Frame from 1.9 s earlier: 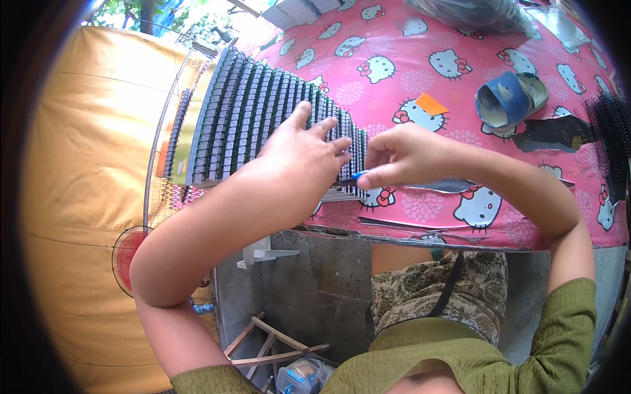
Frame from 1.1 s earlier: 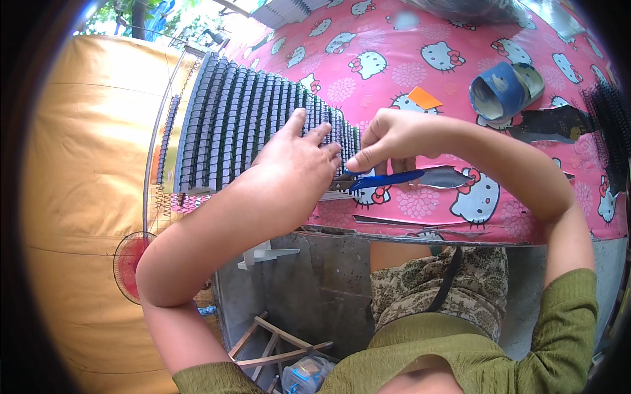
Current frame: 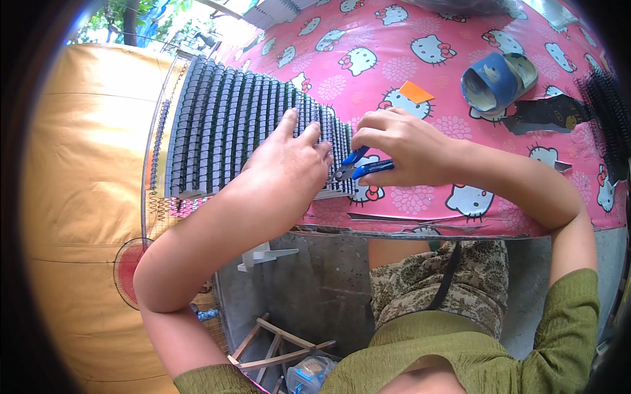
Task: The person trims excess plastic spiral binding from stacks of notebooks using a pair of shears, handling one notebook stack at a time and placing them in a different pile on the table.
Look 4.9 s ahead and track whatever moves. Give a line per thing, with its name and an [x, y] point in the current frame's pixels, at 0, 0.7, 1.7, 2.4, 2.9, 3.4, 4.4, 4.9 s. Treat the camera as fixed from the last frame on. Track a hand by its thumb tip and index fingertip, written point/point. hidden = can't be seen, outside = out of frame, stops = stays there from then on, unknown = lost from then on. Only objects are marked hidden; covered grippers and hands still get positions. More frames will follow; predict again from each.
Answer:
blue-handled cutting shears: [359, 165] [359, 163] [357, 173] [358, 176] [360, 171] [363, 173] [364, 174] [365, 181]
stack of green spiral notebooks: [248, 124] [245, 127] [246, 130] [247, 131] [248, 132] [248, 132] [249, 135] [249, 137]
left hand: [286, 191]/[321, 158] [285, 190]/[320, 159] [286, 190]/[322, 159] [302, 192]/[320, 167] [302, 195]/[316, 173] [300, 199]/[334, 162] [298, 202]/[331, 166] [322, 195]/[339, 166]
right hand: [368, 177]/[357, 146] [370, 175]/[362, 144] [367, 185]/[361, 154] [367, 191]/[359, 157] [364, 188]/[369, 164] [374, 187]/[365, 152] [369, 189]/[378, 170] [372, 192]/[370, 163]

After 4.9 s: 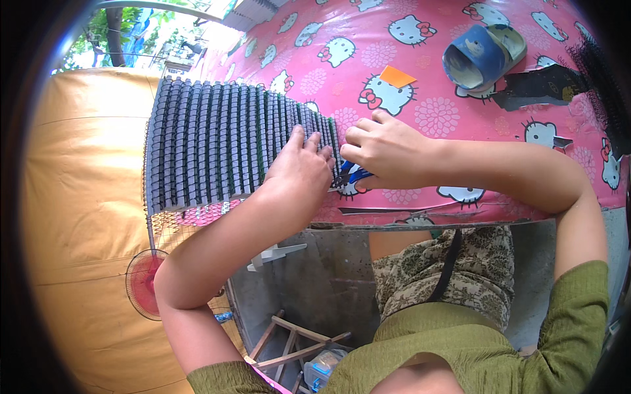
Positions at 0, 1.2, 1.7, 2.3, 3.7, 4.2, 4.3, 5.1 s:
blue-handled cutting shears: [353, 173] [353, 177] [355, 173] [361, 177] [358, 175] [353, 174] [359, 173] [297, 194]
left hand: [311, 192]/[326, 160] [303, 199]/[327, 166] [305, 193]/[326, 166] [306, 195]/[330, 167] [297, 200]/[328, 167] [304, 198]/[339, 161] [306, 197]/[343, 160] [361, 267]/[365, 245]
right hand: [361, 185]/[356, 155] [366, 183]/[363, 157] [366, 181]/[359, 153] [374, 179]/[362, 149] [370, 182]/[359, 153] [362, 180]/[373, 158] [369, 173]/[362, 146] [386, 168]/[386, 139]

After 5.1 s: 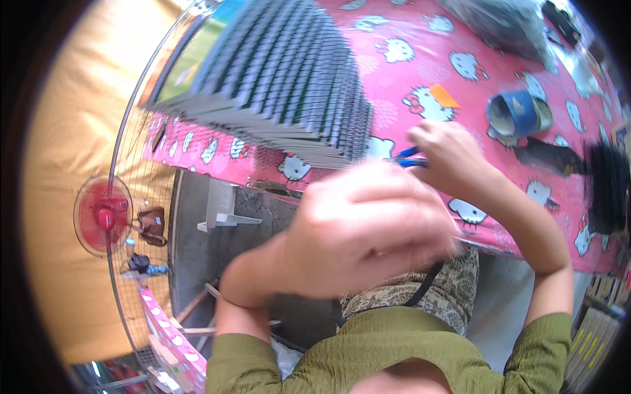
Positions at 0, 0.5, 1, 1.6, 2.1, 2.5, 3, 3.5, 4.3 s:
blue-handled cutting shears: [408, 159] [515, 189] [514, 201] [530, 252] stops
stack of green spiral notebooks: [281, 84] [281, 84] [281, 84] [297, 75] [335, 59] [378, 37] [382, 40] [352, 41] [343, 35]
left hand: [423, 249]/[432, 229] outside unknown
right hand: [406, 170]/[414, 144] [516, 192]/[531, 176] [501, 190]/[520, 165] [375, 116]/[370, 128] [378, 85]/[360, 102] [406, 46]/[387, 57] [445, 77]/[418, 98] [390, 39]/[368, 57] [366, 71]/[393, 4]

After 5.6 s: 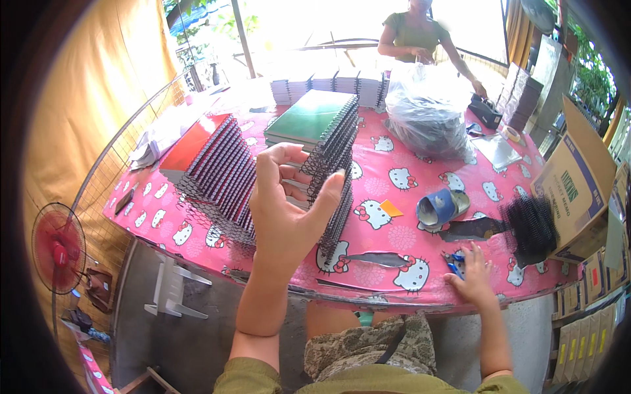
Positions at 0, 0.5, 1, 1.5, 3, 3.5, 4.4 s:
blue-handled cutting shears: [456, 263] [376, 155] [378, 152] [380, 161] [379, 178] [364, 185] [362, 196]
bunch of black spiral offcuts: hidden hidden [305, 173] [300, 175] [298, 182] [299, 188] [297, 199]
left hand: [330, 177]/[301, 153] [320, 161]/[305, 157] [321, 161]/[311, 160] [318, 159]/[300, 161] [323, 178]/[298, 163] [320, 182]/[294, 166] [319, 196]/[300, 182]
right hand: [448, 275]/[465, 252] [365, 171]/[379, 145] [354, 168]/[375, 135] [355, 180]/[390, 151] [353, 190]/[388, 171] [347, 195]/[380, 176] [349, 209]/[379, 201]

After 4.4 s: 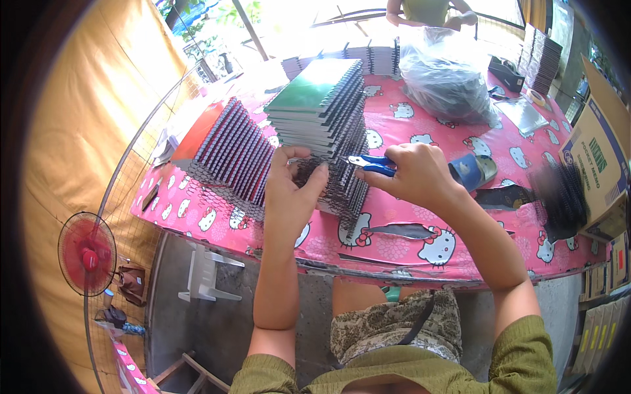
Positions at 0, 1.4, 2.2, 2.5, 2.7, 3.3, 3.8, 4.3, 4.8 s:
blue-handled cutting shears: [373, 164] [367, 177] [368, 183] [377, 182] [368, 184] [364, 191] [366, 190] [363, 191] [366, 195]
bunch of black spiral offcuts: [307, 172] [315, 186] [313, 190] [313, 193] [315, 191] [314, 195] [315, 202] stops
left hand: [328, 167]/[309, 155] [335, 184]/[309, 167] [333, 186]/[307, 169] [335, 189]/[308, 174] [336, 190]/[309, 173] [334, 193]/[302, 178] [335, 198]/[305, 185] [337, 199]/[311, 184] [339, 198]/[316, 188]
right hand: [363, 179]/[396, 169] [360, 191]/[390, 175] [360, 197]/[388, 180] [368, 198]/[393, 169] [361, 197]/[389, 180] [359, 204]/[387, 196] [361, 204]/[388, 183] [359, 207]/[384, 186] [362, 209]/[386, 191]

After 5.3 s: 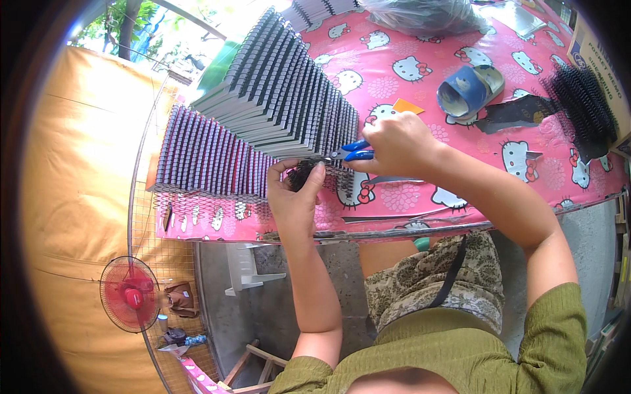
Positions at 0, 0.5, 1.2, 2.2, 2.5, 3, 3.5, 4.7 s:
blue-handled cutting shears: [354, 152] [362, 152] [362, 157] [369, 162] [380, 159] stops
bunch of black spiral offcuts: [301, 175] [302, 179] [319, 183] [326, 183] [321, 187] [324, 189] [331, 188] [334, 192]
left hand: [322, 165]/[295, 160] [325, 168]/[296, 164] [334, 172]/[310, 169] [343, 174]/[320, 169] [341, 178]/[318, 173] [343, 180]/[323, 177] [350, 180]/[327, 178] [350, 184]/[329, 181]
right hand: [358, 171]/[381, 145] [364, 171]/[388, 149] [361, 168]/[385, 143] [371, 175]/[389, 150] [378, 167]/[397, 144] [382, 174]/[397, 148] [379, 173]/[396, 147] [379, 168]/[394, 144]

